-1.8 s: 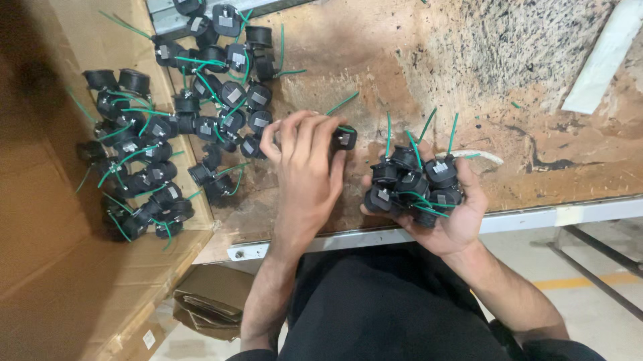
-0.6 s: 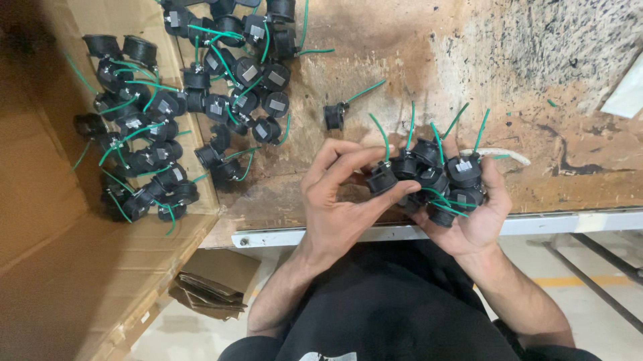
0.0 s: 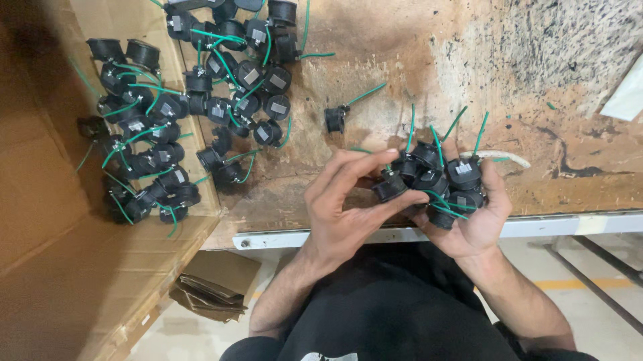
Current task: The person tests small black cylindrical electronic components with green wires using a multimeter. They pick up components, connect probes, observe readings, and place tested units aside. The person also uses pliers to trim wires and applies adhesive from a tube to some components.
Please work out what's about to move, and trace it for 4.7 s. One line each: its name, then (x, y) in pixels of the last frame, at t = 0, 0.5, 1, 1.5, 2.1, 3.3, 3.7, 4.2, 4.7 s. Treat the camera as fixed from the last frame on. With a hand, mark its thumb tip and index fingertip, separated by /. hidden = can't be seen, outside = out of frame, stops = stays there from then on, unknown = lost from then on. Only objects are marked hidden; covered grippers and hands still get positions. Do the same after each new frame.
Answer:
bunch of black components with green wires: (438, 185) (435, 177) (430, 168) (435, 164) (440, 167) outside outside hidden hidden
black cylindrical component with green wire: (336, 119) (336, 119) (341, 126) (352, 123) (340, 151) (354, 160) (356, 166) (357, 150) (390, 152)
white adhesive tube: (627, 94) (627, 94) (627, 94) (627, 94) (627, 94) (627, 94) (627, 94) outside outside
left hand: (417, 203)/(392, 154) (336, 90)/(254, 29) (353, 134)/(343, 116) (369, 142)/(339, 94) (378, 159)/(333, 126) (375, 179)/(356, 134) (369, 180)/(358, 146) (362, 171)/(346, 128) (394, 169)/(372, 136)
right hand: (495, 168)/(441, 142) (494, 149)/(442, 127) (482, 141)/(434, 121) (489, 135)/(443, 120) (497, 134)/(450, 114) outside outside (597, 65)/outside (642, 116)/outside

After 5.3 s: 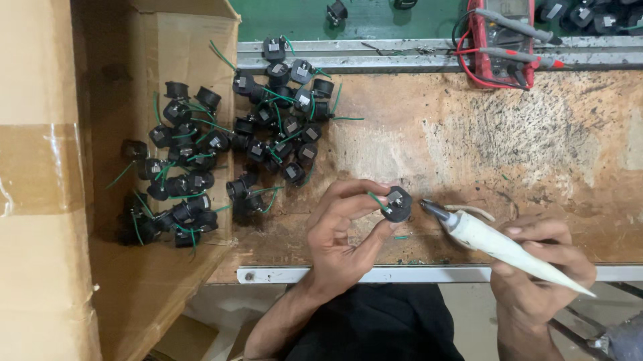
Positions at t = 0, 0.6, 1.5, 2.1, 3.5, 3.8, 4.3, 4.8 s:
white adhesive tube: (502, 247) (516, 192) (513, 191) (513, 270) (487, 271) (496, 283) (491, 287) (489, 288)
left hand: (395, 220)/(382, 199) (390, 214)/(397, 178) (392, 215)/(400, 183) (393, 220)/(386, 190) (391, 220)/(387, 189) (388, 221)/(381, 188) (391, 226)/(384, 195) (387, 225)/(380, 193)
right hand: (500, 263)/(523, 247) (512, 201)/(516, 184) (511, 198)/(512, 180) (497, 270)/(538, 258) (468, 271)/(507, 261) (475, 288)/(519, 278) (468, 289)/(504, 276) (466, 291)/(503, 284)

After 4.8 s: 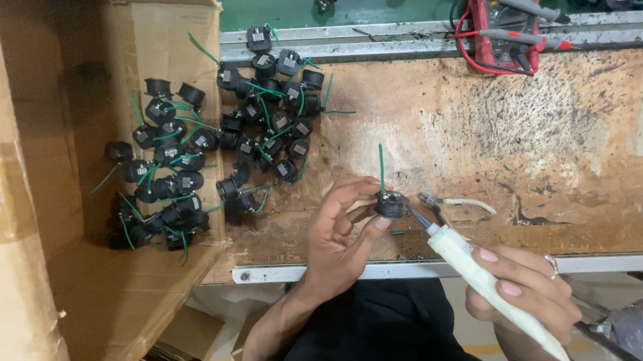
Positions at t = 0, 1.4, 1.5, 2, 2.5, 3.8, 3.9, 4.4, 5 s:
black cylindrical component with green wire: (391, 205) (402, 212) (423, 229) hidden hidden hidden hidden hidden hidden
white adhesive tube: (490, 286) (508, 127) stops
cluster of black components with green wires: (282, 116) (282, 116) (282, 116) (282, 116) (284, 119) (330, 148) (330, 147) (331, 142) (331, 142)
black cylindrical component with green wire: hidden hidden hidden hidden hidden (417, 184) (417, 184) (420, 203) (415, 222)
left hand: (385, 221)/(376, 188) (393, 229)/(399, 198) (413, 243)/(427, 216) (359, 226)/(345, 201) (313, 217)/(268, 183) (376, 236)/(322, 178) (377, 232)/(335, 172) (368, 236)/(366, 213) (389, 239)/(393, 216)
right hand: (467, 287)/(505, 280) (502, 188)/(508, 176) (487, 213)/(484, 199) (568, 187)/(589, 173) (276, 133)/(263, 62) (463, 184)/(470, 167) (445, 198)/(456, 176) (427, 215)/(428, 190) (408, 237)/(413, 203)

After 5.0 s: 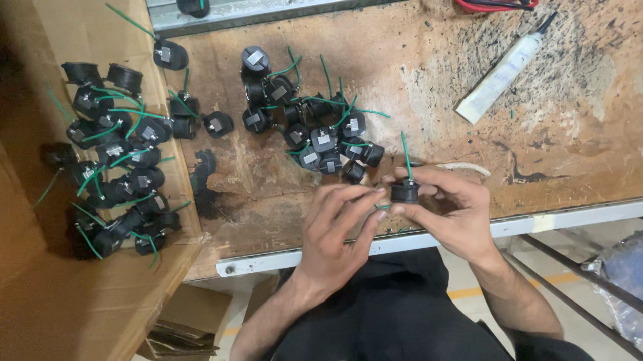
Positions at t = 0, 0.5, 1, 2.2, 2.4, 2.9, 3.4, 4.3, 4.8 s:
black cylindrical component with green wire: (405, 191) (446, 186) (429, 171) (418, 214) (417, 214) hidden hidden (461, 231) (456, 218)
black cylindrical component with green wire: (373, 154) (373, 154) (393, 162) (392, 208) (389, 209) (381, 218) (379, 225) (440, 229) (436, 219)
left hand: (379, 213)/(380, 190) (363, 209)/(362, 198) (361, 211)/(359, 202) (384, 225)/(376, 201) (379, 224)/(378, 202) (366, 225)/(366, 216) (366, 223)/(362, 213) (357, 208)/(361, 195) (368, 207)/(372, 188)
right hand: (399, 207)/(402, 172) (397, 193)/(415, 175) (395, 178)/(400, 139) (392, 224)/(383, 185) (394, 224)/(387, 188) (391, 228)/(378, 205) (389, 232)/(378, 211) (432, 259)/(444, 228) (424, 231)/(428, 221)

